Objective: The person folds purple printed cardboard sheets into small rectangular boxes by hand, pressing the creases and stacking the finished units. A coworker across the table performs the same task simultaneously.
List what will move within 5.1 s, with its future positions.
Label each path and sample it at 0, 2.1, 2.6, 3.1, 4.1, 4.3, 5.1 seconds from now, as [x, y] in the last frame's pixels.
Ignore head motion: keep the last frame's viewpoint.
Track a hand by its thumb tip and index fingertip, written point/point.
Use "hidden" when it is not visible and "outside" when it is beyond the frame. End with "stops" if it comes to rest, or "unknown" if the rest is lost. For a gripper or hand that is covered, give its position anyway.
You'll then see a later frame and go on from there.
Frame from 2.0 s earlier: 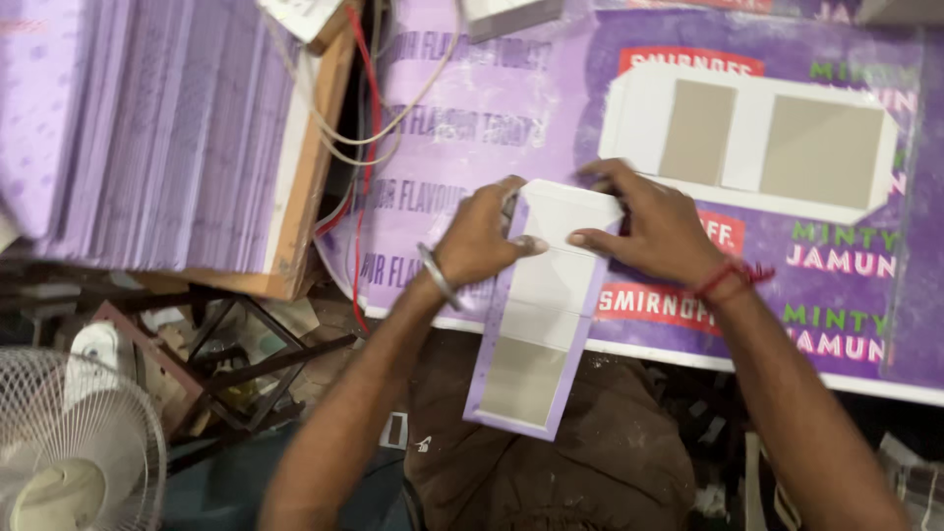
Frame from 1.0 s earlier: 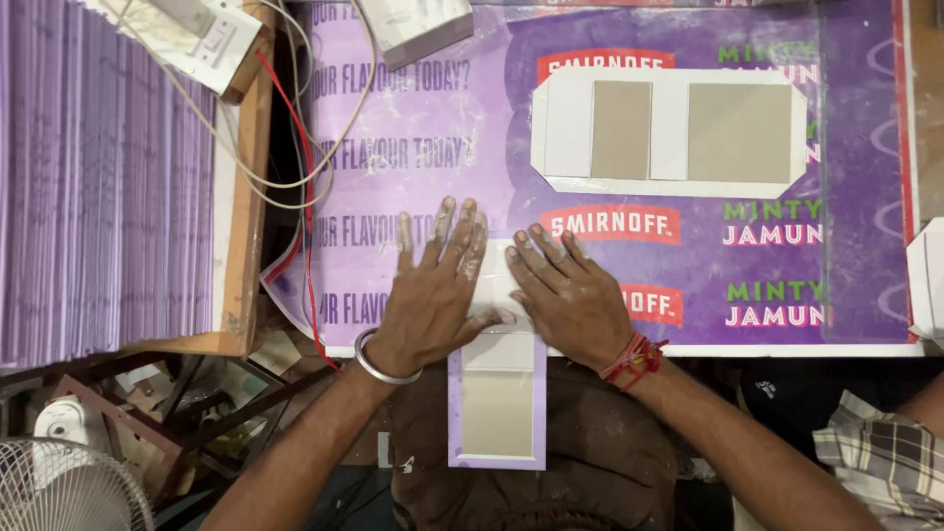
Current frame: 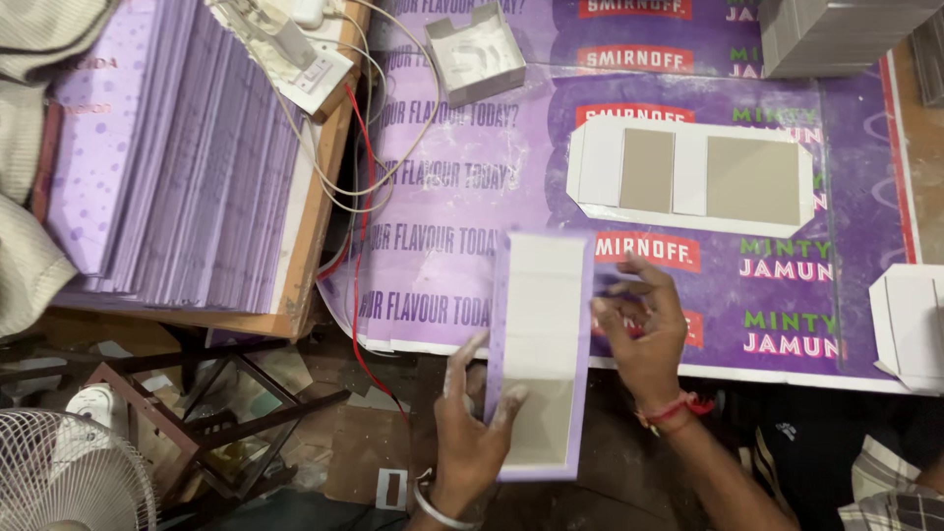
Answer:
purple cover sheet with grey and white cardboard panels: [541, 354] outside outside stops
purple cover sheet with grey and white cardboard panels: [690, 176] [690, 176] [690, 176] [690, 176] [621, 288] [603, 298] [575, 290]
left hand: [528, 384]/[485, 330] [515, 256]/[499, 238] [518, 243]/[499, 226] [515, 245]/[506, 236] [519, 247]/[504, 238] [530, 250]/[505, 245] [509, 289]/[511, 264]
right hand: [589, 302]/[610, 266] outside [586, 206]/[583, 184] [642, 282]/[647, 270] [566, 391]/[585, 279] [555, 399]/[566, 295] [552, 412]/[558, 290]

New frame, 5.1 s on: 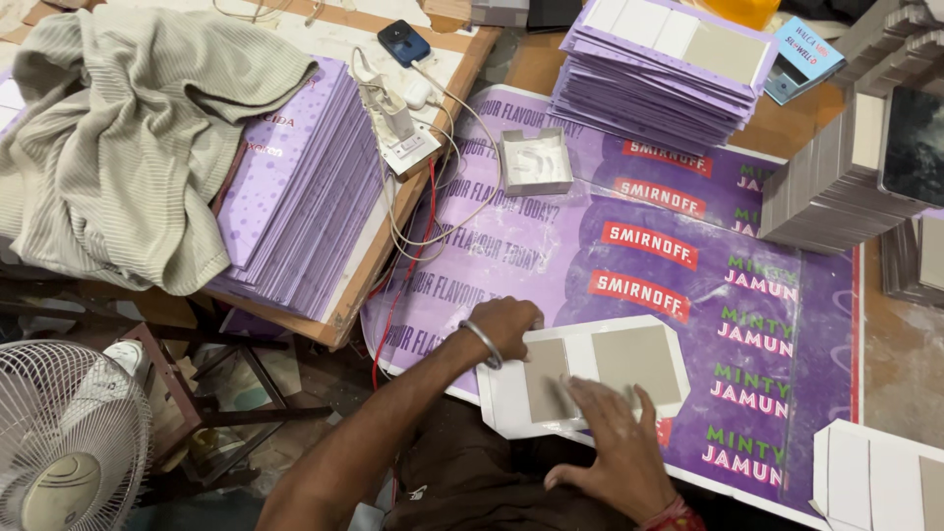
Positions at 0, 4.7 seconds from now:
purple cover sheet with grey and white cardboard panels: [583, 376] [591, 322]
left hand: [526, 360]/[532, 339] [581, 309]/[590, 285]
right hand: [542, 478]/[571, 372] [567, 316]/[586, 293]

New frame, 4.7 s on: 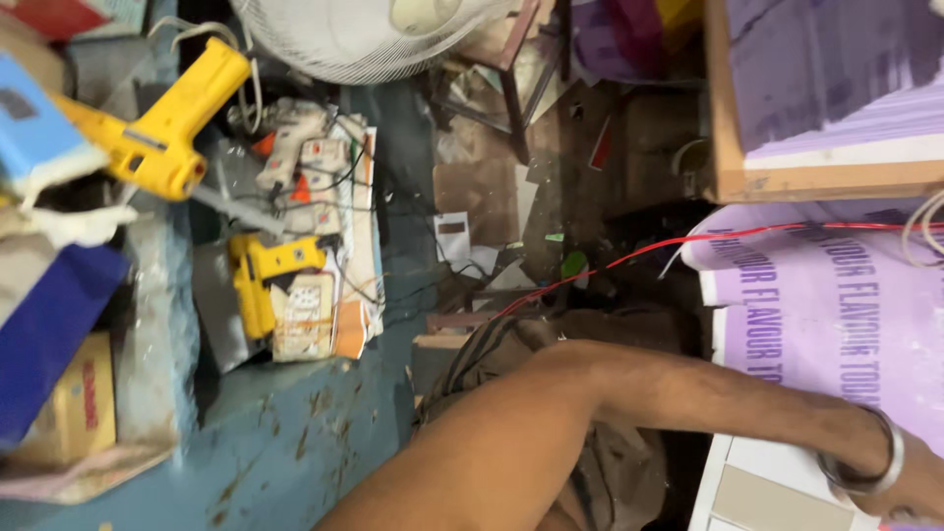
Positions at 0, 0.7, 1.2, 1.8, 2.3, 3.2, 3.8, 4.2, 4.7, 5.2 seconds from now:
purple cover sheet with grey and white cardboard panels: [819, 494] outside outside outside outside outside outside outside outside outside
left hand: [839, 483]/[884, 489] [854, 478]/[887, 493] [886, 473]/[879, 468] outside outside outside [872, 507]/[902, 511] [852, 462]/[873, 472] outside/[799, 496] outside/[826, 473]
right hand: [836, 480]/[883, 496] outside outside outside outside outside outside outside outside outside

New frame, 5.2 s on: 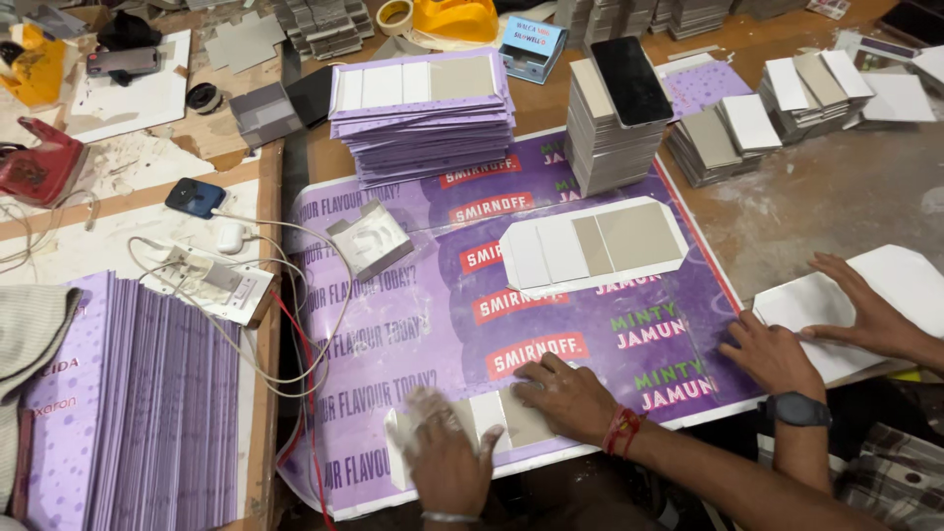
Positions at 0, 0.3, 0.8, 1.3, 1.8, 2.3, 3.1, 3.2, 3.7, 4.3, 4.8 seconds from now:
purple cover sheet with grey and white cardboard panels: [490, 425] [477, 434] [478, 380] [478, 424] [477, 430] [475, 429] [476, 431] [473, 430] [476, 427] [493, 441] [499, 450]
left hand: [496, 430]/[447, 415] [515, 421]/[470, 376] [456, 457]/[401, 436] [442, 393]/[407, 355] [434, 376]/[409, 325] [432, 373]/[410, 318] [431, 372]/[420, 318] [432, 372]/[424, 318] [434, 371]/[421, 325] [451, 382]/[447, 356] [440, 385]/[445, 363]
right hand: [538, 401]/[518, 390] [508, 420]/[485, 374] [502, 376]/[513, 356] [522, 385]/[526, 374] [497, 364]/[494, 328] [491, 363]/[493, 324] [490, 369]/[491, 329] [489, 368]/[490, 329] [492, 366]/[492, 331] [493, 387]/[488, 322] [489, 381]/[494, 353]

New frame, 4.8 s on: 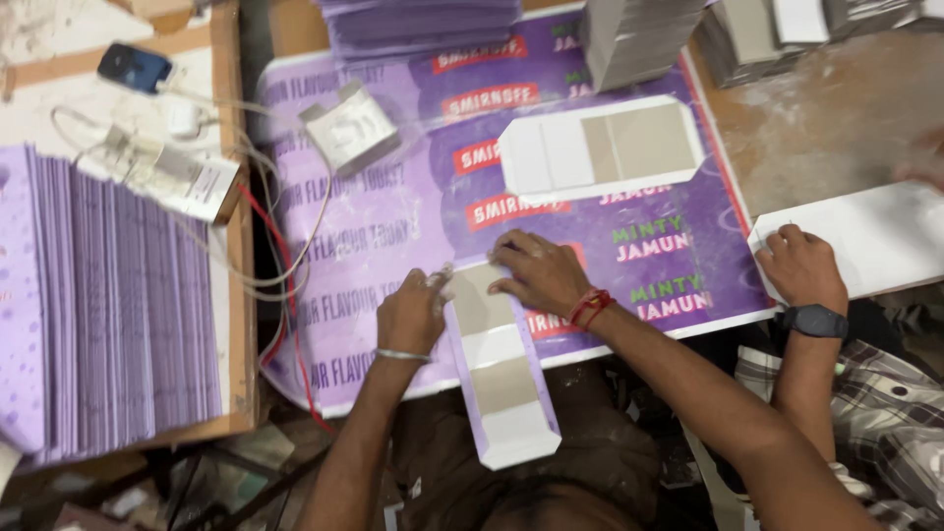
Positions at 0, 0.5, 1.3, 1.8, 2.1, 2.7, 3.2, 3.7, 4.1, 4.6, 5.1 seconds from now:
purple cover sheet with grey and white cardboard panels: [499, 361] [498, 364] [483, 315] [474, 348] [479, 344] [475, 363] [466, 347] [467, 355] [469, 356] [477, 360] [485, 366]
left hand: [439, 299]/[444, 276] [478, 312]/[434, 278] [418, 328]/[418, 291] [476, 345]/[463, 300] [423, 315]/[412, 271] [438, 316]/[413, 265] [444, 272]/[420, 240] [445, 302]/[426, 259] [451, 297]/[423, 238] [452, 290]/[411, 246] [453, 313]/[435, 288]
right hand: [490, 295]/[496, 266] [489, 287]/[492, 276] [560, 304]/[557, 288] [507, 400]/[504, 396] [477, 303]/[478, 282] [499, 294]/[511, 273] [487, 329]/[509, 278] [486, 329]/[508, 279] [484, 330]/[505, 267] [491, 323]/[506, 270] [496, 319]/[495, 262]

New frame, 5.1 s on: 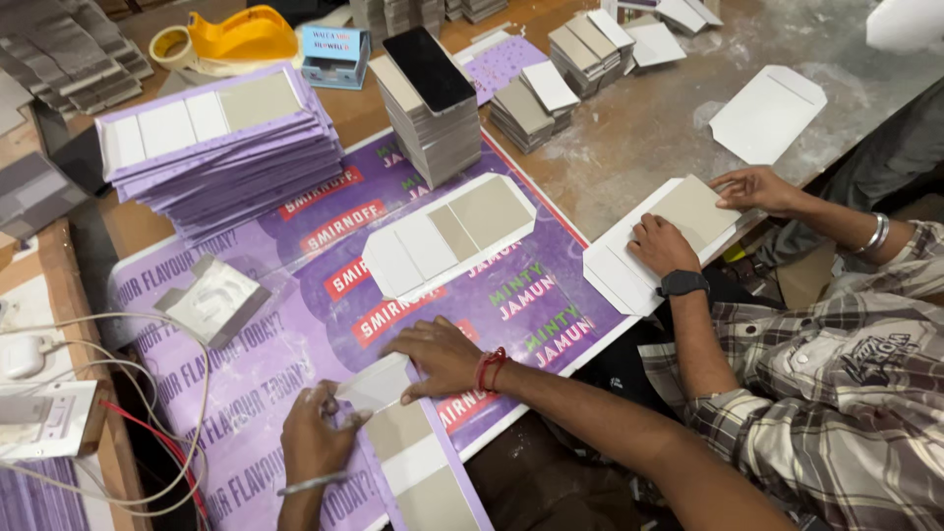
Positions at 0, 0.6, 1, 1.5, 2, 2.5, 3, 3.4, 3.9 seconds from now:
purple cover sheet with grey and white cardboard panels: [413, 457] [402, 444] [397, 433] [412, 436] [425, 442] [432, 447] [436, 430] [433, 341] [173, 66]
left hand: [365, 417]/[339, 399] [360, 413]/[343, 387] [379, 391]/[345, 362] [409, 396]/[351, 364] [402, 452]/[373, 439] [437, 483]/[414, 454] [366, 497]/[343, 476] [342, 433]/[334, 425] [345, 404]/[333, 403]
right hand: [406, 406]/[387, 352] [391, 392]/[377, 358] [391, 389]/[384, 369] [389, 387]/[388, 375] [388, 370]/[380, 353] [389, 367]/[396, 353] [500, 334]/[488, 333] [451, 342]/[451, 312] [187, 78]/[157, 65]

